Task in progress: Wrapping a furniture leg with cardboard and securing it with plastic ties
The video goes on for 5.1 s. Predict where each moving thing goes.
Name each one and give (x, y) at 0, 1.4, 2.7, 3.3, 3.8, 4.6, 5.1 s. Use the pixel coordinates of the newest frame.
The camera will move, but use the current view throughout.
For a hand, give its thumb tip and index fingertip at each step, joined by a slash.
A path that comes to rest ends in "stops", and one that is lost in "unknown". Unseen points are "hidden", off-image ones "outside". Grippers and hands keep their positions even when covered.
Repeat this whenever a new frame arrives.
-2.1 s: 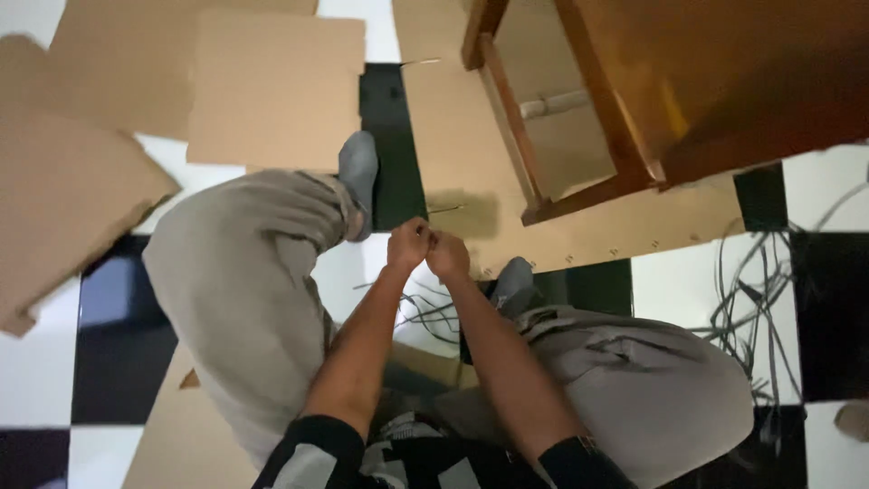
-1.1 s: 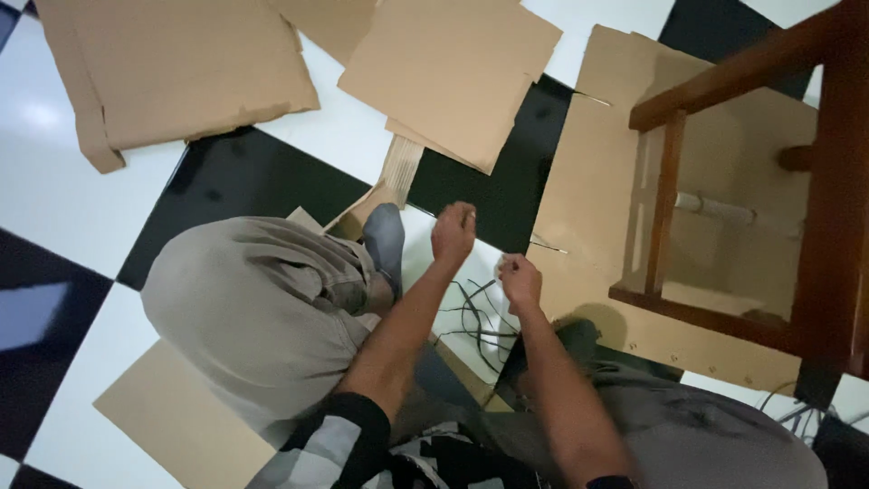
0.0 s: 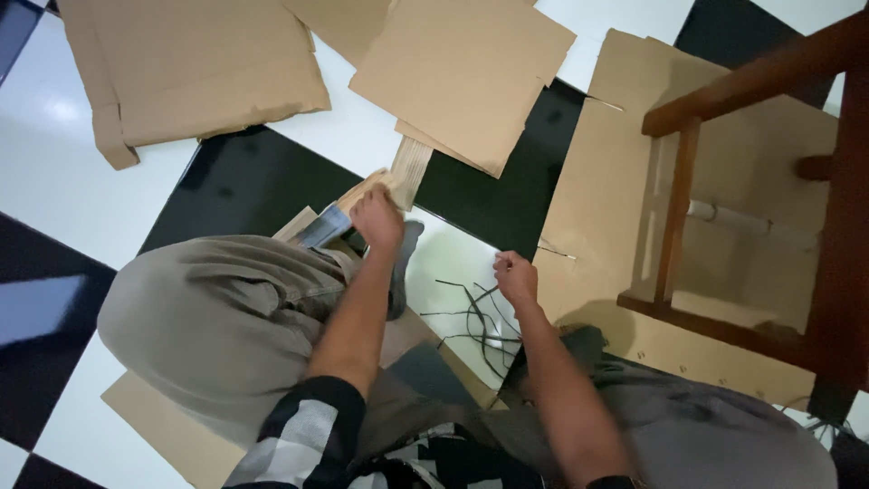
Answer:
small curled cardboard piece: (345, 209) (772, 304) (785, 300) (783, 302) (775, 303) (772, 307) (753, 310)
left hand: (388, 202)/(386, 194) (746, 306)/(783, 279) (769, 334)/(758, 290) (768, 326)/(751, 298) (758, 321)/(747, 296) (776, 327)/(758, 311) (713, 342)/(724, 260)
right hand: (499, 265)/(494, 261) (752, 324)/(743, 311) (718, 308)/(768, 307) (731, 297)/(802, 312) (712, 304)/(777, 311) (692, 313)/(746, 306) (638, 332)/(664, 335)

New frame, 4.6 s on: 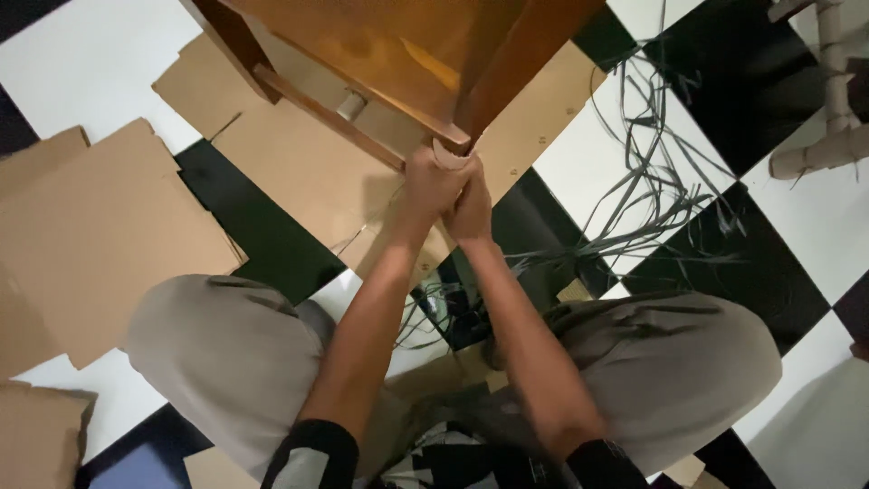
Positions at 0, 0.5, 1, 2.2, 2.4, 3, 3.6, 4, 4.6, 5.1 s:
dark plastic tie: hidden hidden hidden (357, 322) (360, 318) (384, 239) (440, 213) (511, 186) (476, 164) (470, 172)
left hand: (473, 164)/(456, 166) (471, 205)/(417, 148) (386, 236)/(386, 227) (339, 268)/(338, 263) (334, 269)/(334, 263) (372, 234)/(373, 248) (412, 188)/(408, 185) (467, 173)/(426, 146) (473, 168)/(457, 162) (443, 167)/(438, 171)
right hand: (454, 192)/(467, 153) (459, 231)/(477, 209) (425, 271)/(427, 264) (377, 315)/(376, 310) (380, 313)/(382, 310) (388, 234)/(390, 232) (464, 212)/(463, 221) (516, 197)/(513, 205) (481, 157)/(472, 156) (428, 167)/(460, 137)

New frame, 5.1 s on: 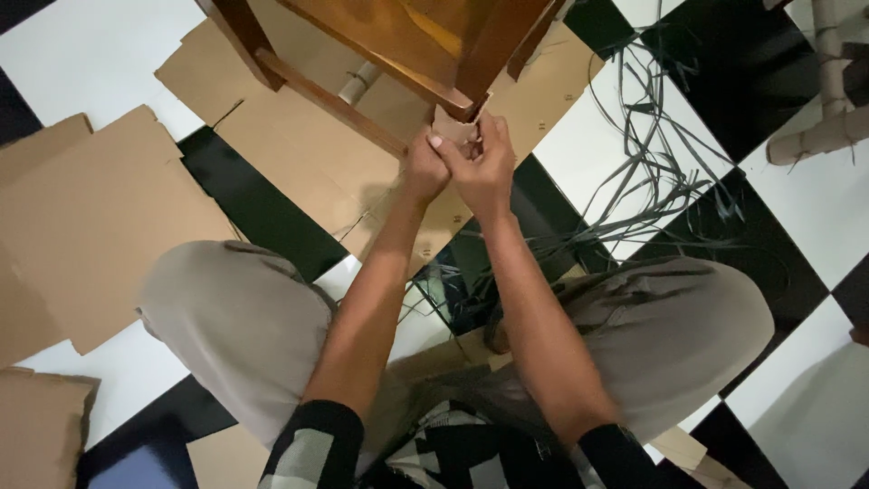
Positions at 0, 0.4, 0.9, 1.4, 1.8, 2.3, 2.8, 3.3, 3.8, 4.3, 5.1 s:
dark plastic tie: (475, 141) (475, 144) (471, 139) (469, 140) (420, 122) (433, 139) (433, 141) (437, 158) (449, 167) (449, 183) (450, 175)
left hand: (448, 140)/(443, 145) (422, 145)/(425, 132) (430, 105)/(439, 93) (419, 116)/(422, 127) (410, 114)/(422, 138) (425, 135)/(426, 137) (431, 140)/(430, 144) (430, 155)/(430, 161) (449, 166)/(451, 167) (455, 175)/(454, 169) (447, 183)/(455, 175)
right hand: (434, 137)/(465, 107) (439, 136)/(467, 106) (440, 132)/(460, 116) (433, 138)/(460, 112) (433, 138)/(462, 113) (439, 139)/(468, 109) (441, 139)/(474, 108) (463, 165)/(464, 144) (459, 183)/(453, 174) (455, 192)/(446, 196) (457, 157)/(451, 153)

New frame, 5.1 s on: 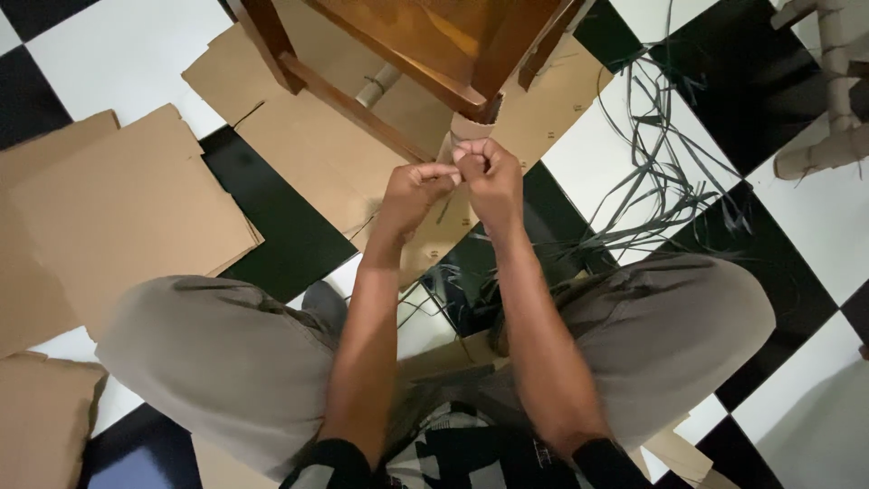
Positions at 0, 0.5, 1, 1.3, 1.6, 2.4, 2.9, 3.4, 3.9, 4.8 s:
dark plastic tie: (455, 174) (457, 162) (451, 158) (452, 159) (460, 163) (459, 161) (460, 156) (457, 156) (452, 161) (453, 143)
left hand: (452, 182)/(460, 174) (453, 178)/(454, 165) (442, 153)/(447, 150) (438, 152)/(441, 152) (455, 162)/(455, 165) (456, 160)/(458, 163) (450, 153)/(454, 157) (451, 157)/(453, 153) (448, 177)/(449, 154) (417, 133)/(416, 131)
right hand: (462, 156)/(457, 153) (469, 161)/(464, 165) (458, 172)/(455, 174) (460, 174)/(456, 174) (469, 174)/(464, 170) (463, 166)/(461, 166) (464, 167)/(462, 175) (467, 165)/(458, 164) (459, 169)/(453, 172) (490, 160)/(477, 153)

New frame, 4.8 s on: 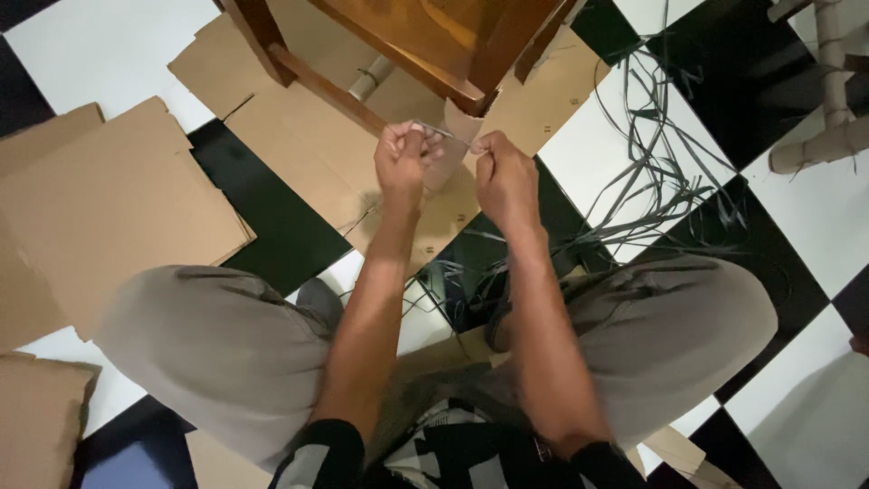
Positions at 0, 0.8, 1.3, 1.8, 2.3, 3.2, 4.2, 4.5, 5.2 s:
dark plastic tie: (452, 137) (460, 145) (467, 143) (457, 146) (466, 136) (471, 139) (469, 128) stops
left hand: (416, 127)/(415, 124) (416, 129)/(410, 128) (436, 123)/(433, 120) (442, 140)/(440, 138) (456, 139)/(453, 135) (462, 136)/(474, 134) (456, 136)/(462, 136) (457, 135)/(461, 136) (462, 141)/(463, 138)
right hand: (489, 154)/(476, 147) (485, 142)/(483, 138) (492, 154)/(482, 143) (470, 154)/(471, 135) (472, 139)/(471, 138) (481, 143)/(470, 137) (467, 147)/(467, 137) (468, 145)/(465, 136) (471, 141)/(468, 137)

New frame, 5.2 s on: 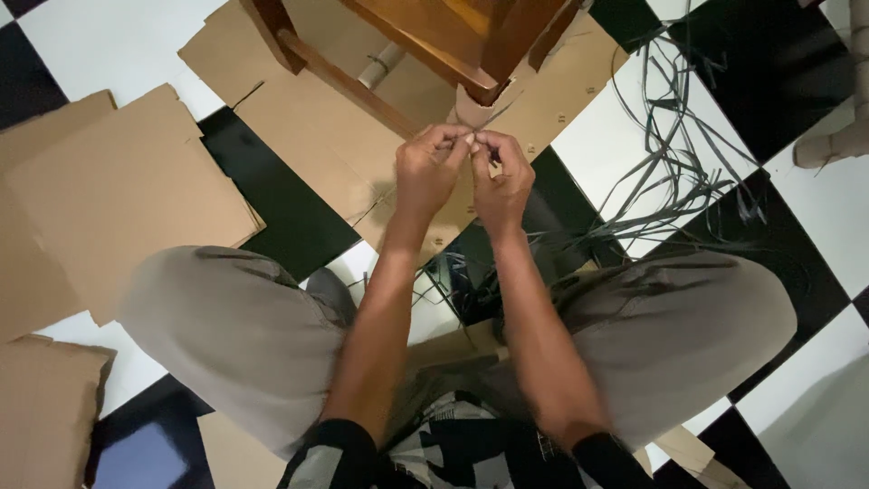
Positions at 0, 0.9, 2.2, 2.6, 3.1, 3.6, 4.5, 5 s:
dark plastic tie: (475, 130) (467, 134) (470, 132) (462, 119) stops
dark plastic tie: hidden hidden hidden hidden (402, 257) (417, 240) (488, 176) (501, 123)
left hand: (469, 141)/(470, 137) (443, 132)/(450, 129) (472, 139)/(453, 128) (412, 198)/(407, 196) (387, 245)/(385, 241) (399, 270)/(398, 261) (451, 217)/(445, 209) (447, 162)/(449, 127)
right hand: (478, 140)/(475, 136) (481, 144)/(486, 151) (465, 171)/(466, 170) (437, 216)/(434, 217) (418, 227)/(420, 224) (430, 241)/(426, 247) (500, 176)/(500, 178) (506, 126)/(507, 133)

